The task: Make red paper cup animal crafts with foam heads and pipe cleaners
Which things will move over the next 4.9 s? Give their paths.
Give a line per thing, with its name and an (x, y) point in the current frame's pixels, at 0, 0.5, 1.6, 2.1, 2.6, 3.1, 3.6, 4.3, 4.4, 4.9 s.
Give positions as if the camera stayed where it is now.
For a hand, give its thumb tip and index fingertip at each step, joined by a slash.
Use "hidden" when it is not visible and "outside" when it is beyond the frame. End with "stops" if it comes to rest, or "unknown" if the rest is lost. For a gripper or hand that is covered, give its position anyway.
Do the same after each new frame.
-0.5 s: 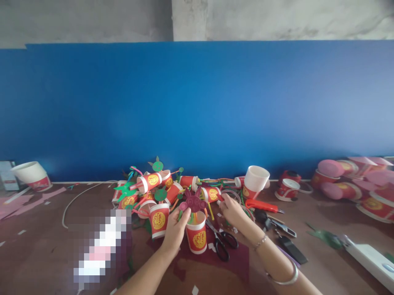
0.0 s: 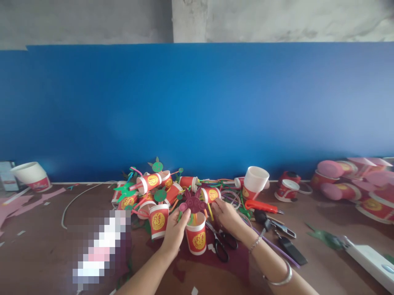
white marker with red end: hidden hidden (226, 210) (214, 222) (214, 223) (217, 219) (217, 219) (225, 217) (232, 237) (221, 237)
left hand: (190, 210)/(193, 207) (190, 209)/(193, 209) (190, 209)/(190, 207) (187, 210)/(188, 209) (186, 210)/(187, 207) (190, 213)/(193, 212) (182, 209)/(183, 208) (185, 210)/(187, 211) (187, 211)/(187, 212) (187, 214)/(188, 216)
right hand: (214, 202)/(213, 210) (221, 216)/(214, 209) (223, 199)/(226, 192) (218, 206)/(217, 207) (215, 208)/(216, 207) (222, 202)/(221, 199) (218, 204)/(216, 203) (213, 212)/(217, 208) (214, 213)/(213, 221) (204, 223)/(205, 227)

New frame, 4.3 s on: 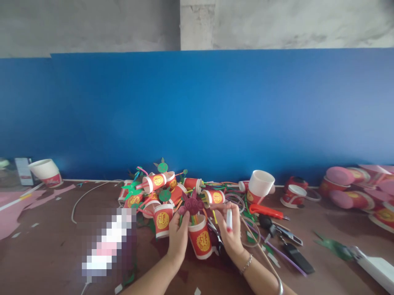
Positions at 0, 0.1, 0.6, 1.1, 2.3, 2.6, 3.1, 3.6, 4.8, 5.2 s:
white marker with red end: (229, 220) (236, 239) (226, 239) (222, 235) (223, 235) (223, 233) (216, 238) (215, 236) (216, 236) (219, 235)
left hand: (189, 211)/(191, 212) (191, 212)/(191, 213) (191, 215)/(192, 216) (191, 214)/(193, 215) (191, 214)/(193, 215) (191, 214)/(192, 215) (192, 215)/(194, 220) stops
right hand: (217, 213)/(222, 210) (218, 215)/(217, 223) (208, 224)/(209, 228) (209, 220)/(209, 226) (208, 221)/(210, 227) (209, 219)/(210, 226) (205, 226)/(207, 229) (204, 224)/(206, 228) (205, 223)/(208, 229) (209, 221)/(210, 224)

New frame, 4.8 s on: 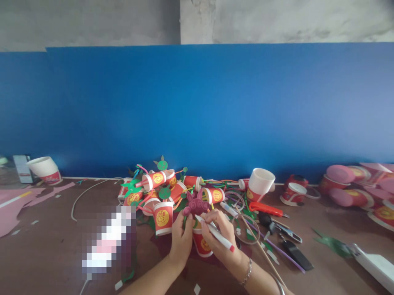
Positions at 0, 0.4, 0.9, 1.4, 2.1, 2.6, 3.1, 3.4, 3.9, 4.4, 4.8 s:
red cup animal with maroon foam head and green pipe cleaner: (201, 232) (201, 232) (199, 232) (207, 208) (160, 160) (158, 162) (163, 164) stops
white marker with red end: (216, 234) (219, 232) (214, 235) (226, 222) (163, 162) (164, 169) (211, 190) (240, 211) (233, 215) (228, 214) (225, 211)
left hand: (191, 214)/(194, 217) (192, 214)/(194, 217) (190, 212)/(192, 215) (214, 229)/(208, 212) (211, 234)/(214, 233) (211, 233)/(215, 233) (207, 228)/(215, 230) (206, 228)/(210, 225) stops
right hand: (205, 221)/(207, 226) (208, 218)/(210, 222) (203, 227)/(199, 220) (216, 208)/(217, 202) (164, 161)/(158, 158) (166, 169)/(157, 165) (207, 183)/(198, 182) (235, 201)/(236, 213) (227, 207)/(230, 218) (222, 211)/(220, 212) (218, 206)/(217, 209)

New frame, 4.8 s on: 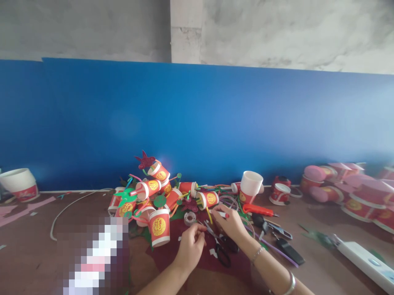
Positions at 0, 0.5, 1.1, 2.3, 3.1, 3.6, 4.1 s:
red cup animal with maroon foam head and yellow pipe cleaner: (209, 199) (206, 198) (205, 198) hidden (203, 195) (205, 195) (209, 190)
white marker with red end: (220, 214) (217, 196) (216, 196) hidden (218, 192) (225, 189) (227, 189)
left hand: (202, 233)/(207, 232) (202, 233)/(207, 231) (203, 233)/(208, 233) (204, 233)/(207, 232) (203, 233)/(207, 231) (202, 233)/(206, 233) (214, 261)/(225, 263)
right hand: (214, 209)/(213, 213) (210, 195)/(211, 206) (213, 195)/(211, 205) unknown

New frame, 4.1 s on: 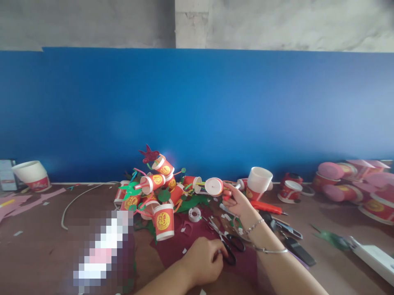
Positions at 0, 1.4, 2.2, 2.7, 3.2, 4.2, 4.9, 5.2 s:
white marker with red end: (234, 186) hidden (228, 180) (254, 170) (246, 179) (208, 217) (216, 207) (217, 209)
plain red paper cup: (259, 181) (259, 181) (259, 181) (259, 181) (244, 191) (201, 218) (202, 217) (206, 216)
left hand: (219, 258)/(230, 260) (218, 255)/(231, 258) (218, 254)/(228, 258) (217, 254)/(228, 258) (217, 253)/(228, 257) (211, 223)/(196, 204) (206, 216)/(203, 209) (211, 221)/(205, 207)

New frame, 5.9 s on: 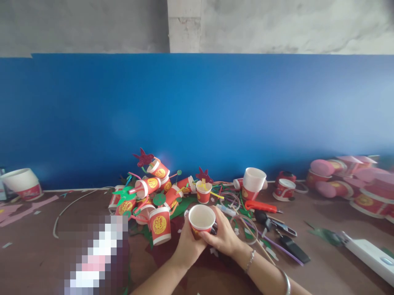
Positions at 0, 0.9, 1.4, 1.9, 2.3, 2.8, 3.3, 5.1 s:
plain red paper cup: (202, 222) (190, 216) (190, 216) (189, 217) (189, 216) (196, 225) (196, 225) (181, 215)
black-handled scissors: (217, 239) (215, 230) (227, 232) (229, 237) (231, 230) (229, 226) (229, 226) (234, 218)
left hand: (213, 233)/(203, 213) (191, 214)/(188, 206) (191, 212)/(188, 205) (193, 214)/(185, 205) (188, 213)/(183, 204) (195, 229)/(187, 211) (196, 227)/(187, 209) (174, 211)/(174, 204)
right hand: (201, 230)/(202, 214) (222, 239)/(215, 227) (211, 211)/(208, 220) (223, 237)/(207, 225) (213, 204)/(210, 224) (211, 203)/(215, 227) (213, 202)/(210, 222) (225, 208)/(221, 219)

